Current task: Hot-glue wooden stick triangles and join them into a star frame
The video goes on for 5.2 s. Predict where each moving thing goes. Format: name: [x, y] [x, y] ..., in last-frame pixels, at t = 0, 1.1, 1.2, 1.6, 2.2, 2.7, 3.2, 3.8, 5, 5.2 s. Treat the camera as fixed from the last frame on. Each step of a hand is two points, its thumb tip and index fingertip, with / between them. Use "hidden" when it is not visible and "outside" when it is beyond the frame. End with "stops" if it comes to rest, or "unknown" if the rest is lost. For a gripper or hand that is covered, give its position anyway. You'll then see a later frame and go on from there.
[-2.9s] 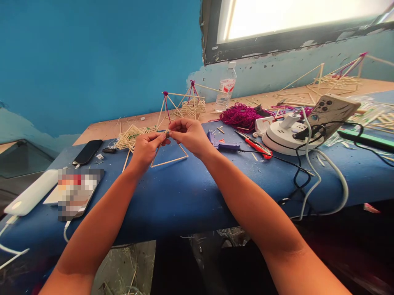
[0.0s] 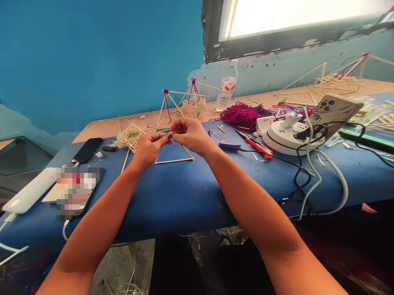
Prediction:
left hand: [171, 137]/[172, 142] [178, 138]/[174, 141] [178, 139]/[174, 142] stops
right hand: [174, 138]/[171, 131] [172, 140]/[170, 130] [172, 139]/[171, 131] [175, 136]/[172, 132] [171, 139]/[171, 135] [167, 140]/[171, 137] [168, 140]/[171, 137] [171, 140]/[171, 136] [176, 125]/[179, 129] [178, 120]/[181, 127]

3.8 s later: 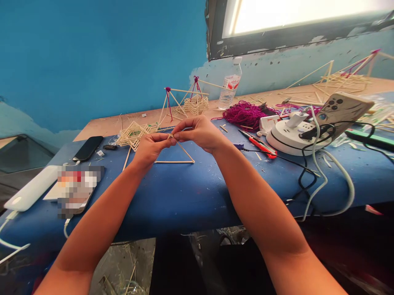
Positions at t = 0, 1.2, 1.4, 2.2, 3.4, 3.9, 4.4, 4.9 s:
right hand: [173, 139]/[173, 135] [178, 124]/[182, 128] [180, 119]/[183, 126] [179, 119]/[184, 116] [170, 135]/[172, 137] [171, 135]/[173, 137] stops

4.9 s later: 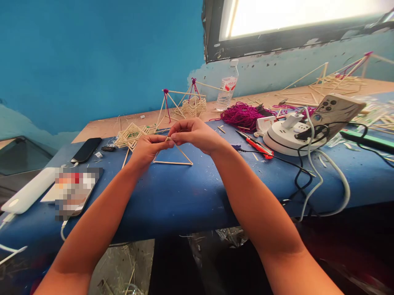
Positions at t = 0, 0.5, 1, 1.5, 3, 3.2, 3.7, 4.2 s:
left hand: [177, 144]/[173, 142] [173, 143]/[172, 139] [173, 136]/[170, 137] stops

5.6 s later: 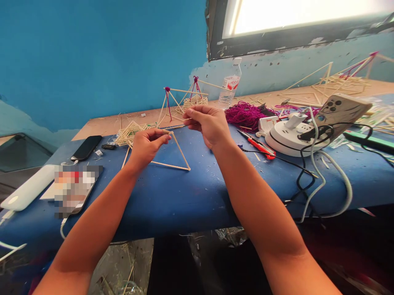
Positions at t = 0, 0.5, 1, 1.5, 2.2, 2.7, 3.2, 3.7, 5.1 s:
wooden stick triangle: [170, 154] [169, 156] [169, 154] [171, 152] [175, 125] [175, 123] [175, 123] [172, 118] [158, 115]
left hand: [175, 137]/[171, 135] [174, 136]/[166, 127] [174, 136]/[162, 122] [173, 138]/[159, 118] [139, 120]/[145, 123] [176, 143]/[178, 138] [182, 149]/[178, 139] [172, 137]/[166, 130] [172, 131]/[167, 133]
right hand: [183, 110]/[187, 115] [166, 131]/[171, 133] [167, 141]/[167, 136] [168, 141]/[170, 137] [188, 115]/[196, 113] [189, 112]/[198, 111] [189, 114]/[197, 112] [190, 115]/[198, 114] [172, 132]/[177, 126]

